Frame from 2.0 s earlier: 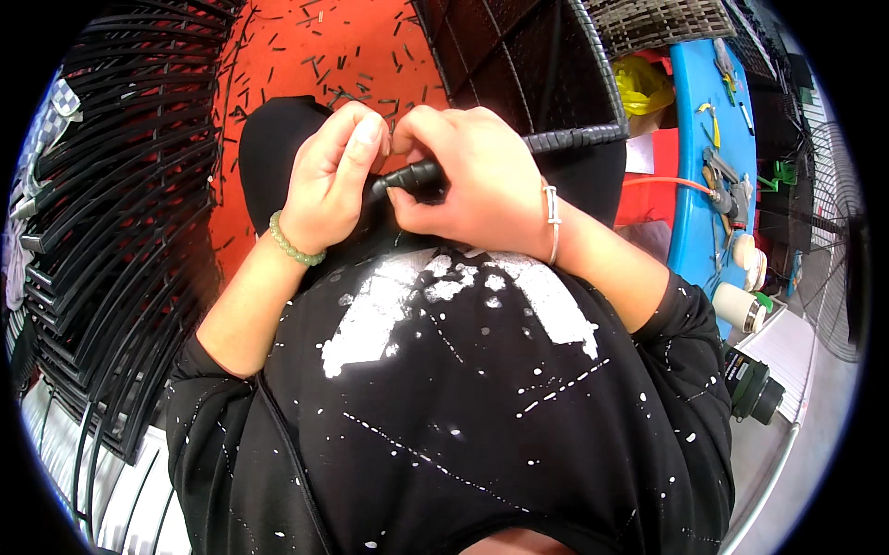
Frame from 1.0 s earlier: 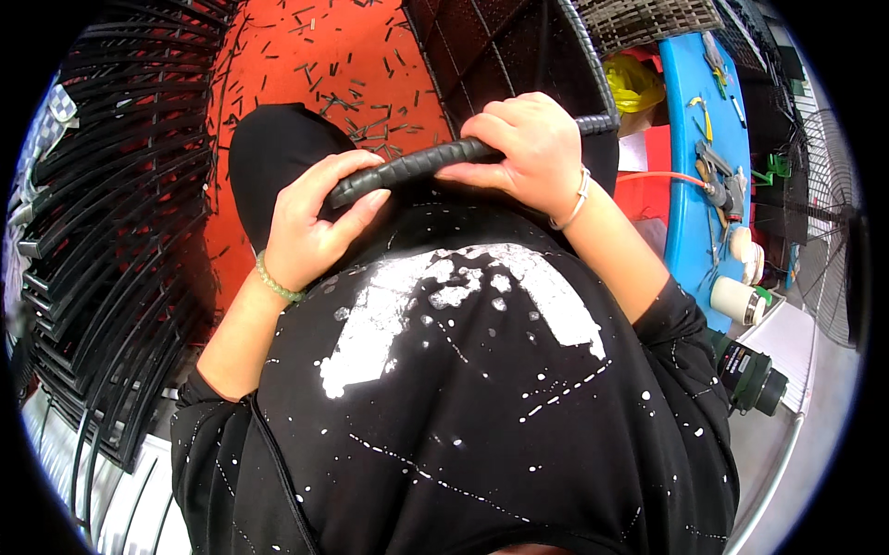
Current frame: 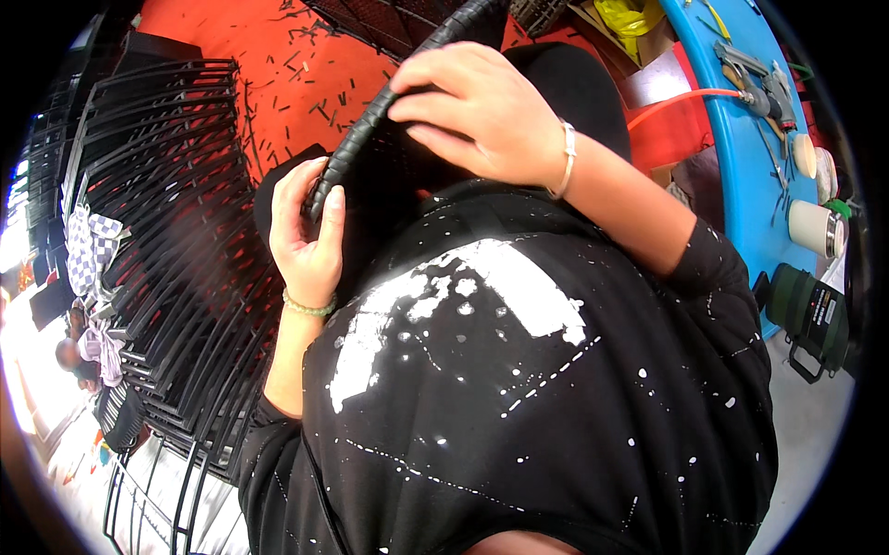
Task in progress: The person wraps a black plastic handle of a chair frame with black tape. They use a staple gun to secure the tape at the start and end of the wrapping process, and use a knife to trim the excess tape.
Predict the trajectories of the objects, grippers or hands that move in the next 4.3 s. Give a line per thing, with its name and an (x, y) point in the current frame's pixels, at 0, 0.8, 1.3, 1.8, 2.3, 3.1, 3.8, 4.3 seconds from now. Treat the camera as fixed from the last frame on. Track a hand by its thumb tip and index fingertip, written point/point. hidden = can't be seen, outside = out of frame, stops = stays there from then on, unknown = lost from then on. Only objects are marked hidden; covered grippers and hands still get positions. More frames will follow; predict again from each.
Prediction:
black wicker chair frame: (396, 90) (443, 66) (441, 67) (419, 97) (412, 107) (408, 120) (382, 121) (390, 130)
metal knife: (772, 160) (772, 160) (776, 163) (778, 165) (687, 73) (441, 162) (444, 153) (489, 193)
left hand: (336, 189)/(319, 159) (320, 171)/(308, 147) (337, 183)/(320, 159) (348, 189)/(325, 164) (361, 203)/(342, 178) (388, 253)/(365, 214) (402, 275)/(378, 224) (410, 285)/(382, 231)
right hand: (420, 131)/(409, 112) (707, 101)/(706, 101) (766, 152)/(770, 151) (779, 178)/(782, 180) (700, 99)/(710, 89) (475, 155)/(484, 111) (473, 150)/(477, 99) (502, 208)/(524, 171)

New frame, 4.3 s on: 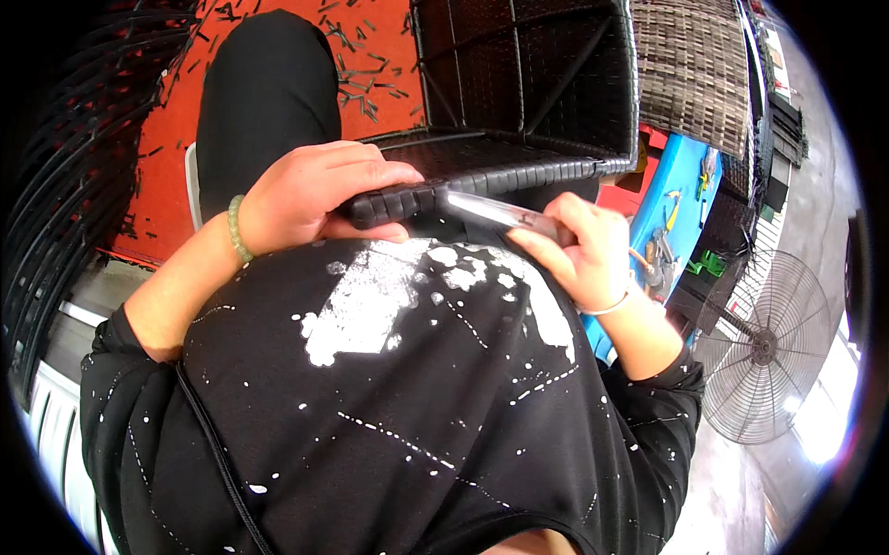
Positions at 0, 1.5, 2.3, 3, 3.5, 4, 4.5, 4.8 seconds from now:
black wicker chair frame: (514, 118) (535, 91) (492, 149) (545, 112) (531, 90) (456, 161) (469, 142) (533, 122)
metal knife: (507, 215) (495, 183) (481, 169) (563, 210) (536, 206) (507, 193) (491, 176) (568, 248)
left hand: (386, 243)/(412, 177) (382, 215)/(414, 164) (394, 168)/(403, 153) (392, 178)/(421, 131) (379, 163)/(404, 127) (376, 152)/(395, 130) (370, 139)/(385, 116) (399, 173)/(418, 135)
right hand: (511, 234)/(552, 226) (477, 180)/(505, 150) (445, 140)/(483, 151) (477, 176)/(527, 169) (455, 170)/(468, 141) (432, 153)/(432, 136) (424, 137)/(436, 114) (471, 195)/(498, 177)

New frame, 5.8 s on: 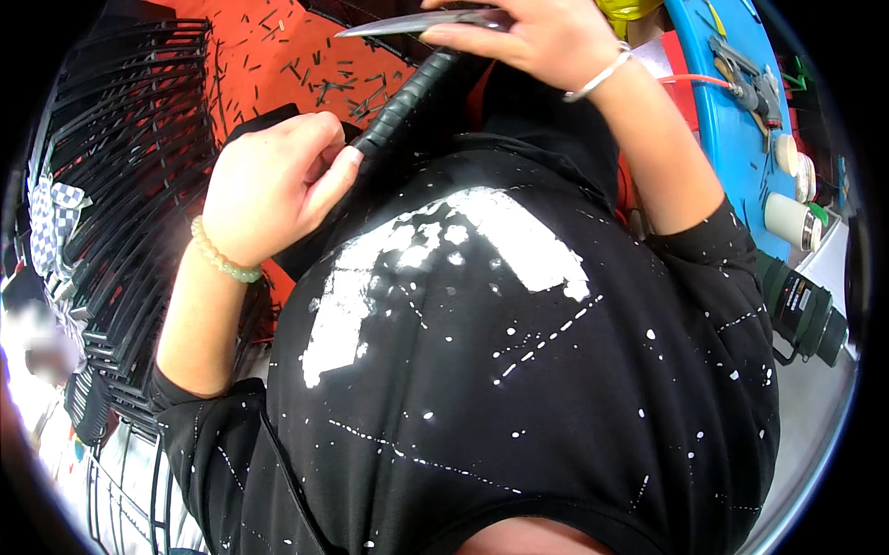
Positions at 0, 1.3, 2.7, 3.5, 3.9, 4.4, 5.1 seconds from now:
black wicker chair frame: (424, 83) (410, 103) (383, 88) (352, 51) (335, 47) (334, 47) (347, 24)
metal knife: (424, 22) (361, 51) (356, 55) (382, 118) (381, 121) (378, 131) (378, 157)
left hand: (349, 157)/(325, 160) (375, 238)/(371, 242) (376, 238)/(361, 236) (349, 204)/(334, 164) (350, 208)/(339, 169) (356, 214)/(341, 171) (341, 208)/(339, 177)
right hand: (433, 44)/(453, 20) (374, 73)/(421, 46) (371, 67)/(416, 40) (408, 110)/(430, 62) (408, 119)/(433, 69) (394, 136)/(410, 81) (403, 155)/(366, 107)

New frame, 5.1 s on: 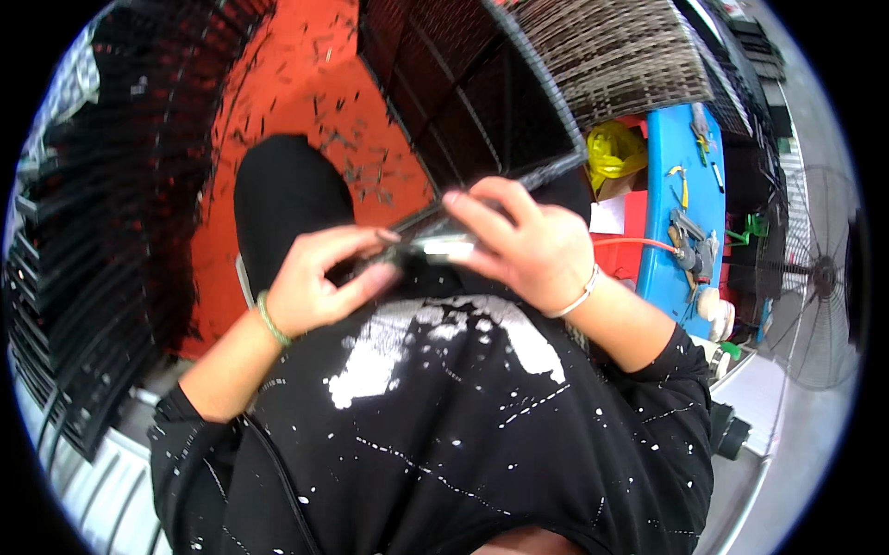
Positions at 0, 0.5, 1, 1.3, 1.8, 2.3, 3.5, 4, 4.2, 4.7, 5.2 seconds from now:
black wicker chair frame: (472, 125) (488, 96) (466, 96) (474, 142) (482, 137) (474, 112) (484, 89) (482, 95) (484, 102) (473, 144) (478, 135)
metal knife: (444, 247) (426, 240) (426, 220) (428, 241) (428, 241) (407, 234) (405, 243) (431, 233) (445, 240) (553, 264) (601, 195)
left hand: (384, 272)/(390, 243) (385, 265)/(394, 239) (388, 267)/(400, 241) (388, 268)/(396, 238) (378, 256)/(388, 241) (378, 274)/(385, 253) (381, 263)/(386, 241) (376, 247)/(378, 246) (376, 247)/(378, 242) (392, 280)/(393, 246) (384, 280)/(382, 258)
right hand: (461, 253)/(460, 205) (447, 256)/(451, 220) (438, 239)/(435, 209) (474, 250)/(438, 225) (466, 242)/(433, 217) (431, 243)/(426, 216) (422, 258)/(448, 234) (484, 240)/(459, 219) (497, 249)/(475, 222) (573, 304)/(557, 253) (556, 279)/(535, 276)

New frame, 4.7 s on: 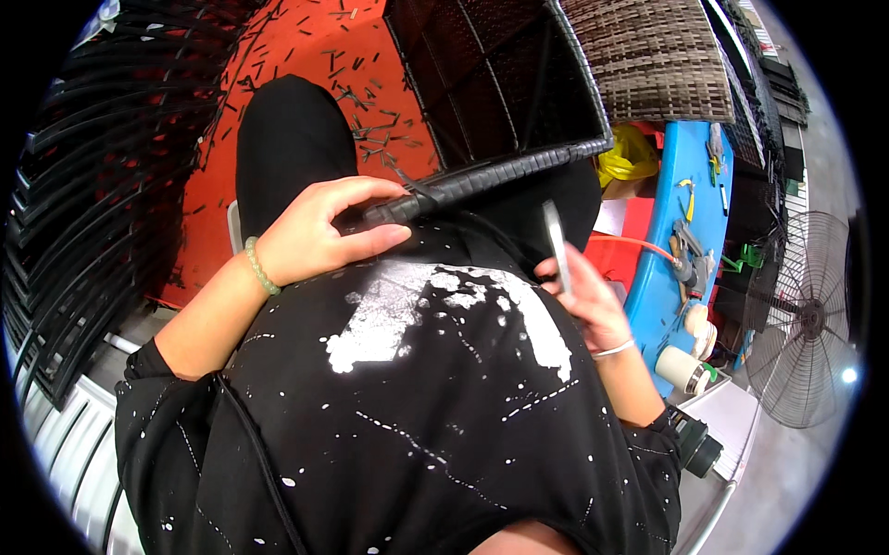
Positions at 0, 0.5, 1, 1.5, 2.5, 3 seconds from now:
black wicker chair frame: (500, 111) (506, 104) (518, 100) (518, 100) (491, 126) (477, 129)
metal knife: (557, 247) (619, 185) (493, 207) (492, 230) (499, 192) (489, 204)
left hand: (395, 235)/(400, 201) (386, 234)/(386, 212) (452, 124)/(481, 110) (447, 173)/(421, 169) (406, 254)/(409, 212) (405, 270)/(412, 224)
right hand: (574, 290)/(562, 238) (563, 261)/(542, 254) (528, 258)/(524, 247) (557, 294)/(532, 275) (575, 200)/(541, 178) (546, 211)/(511, 193)

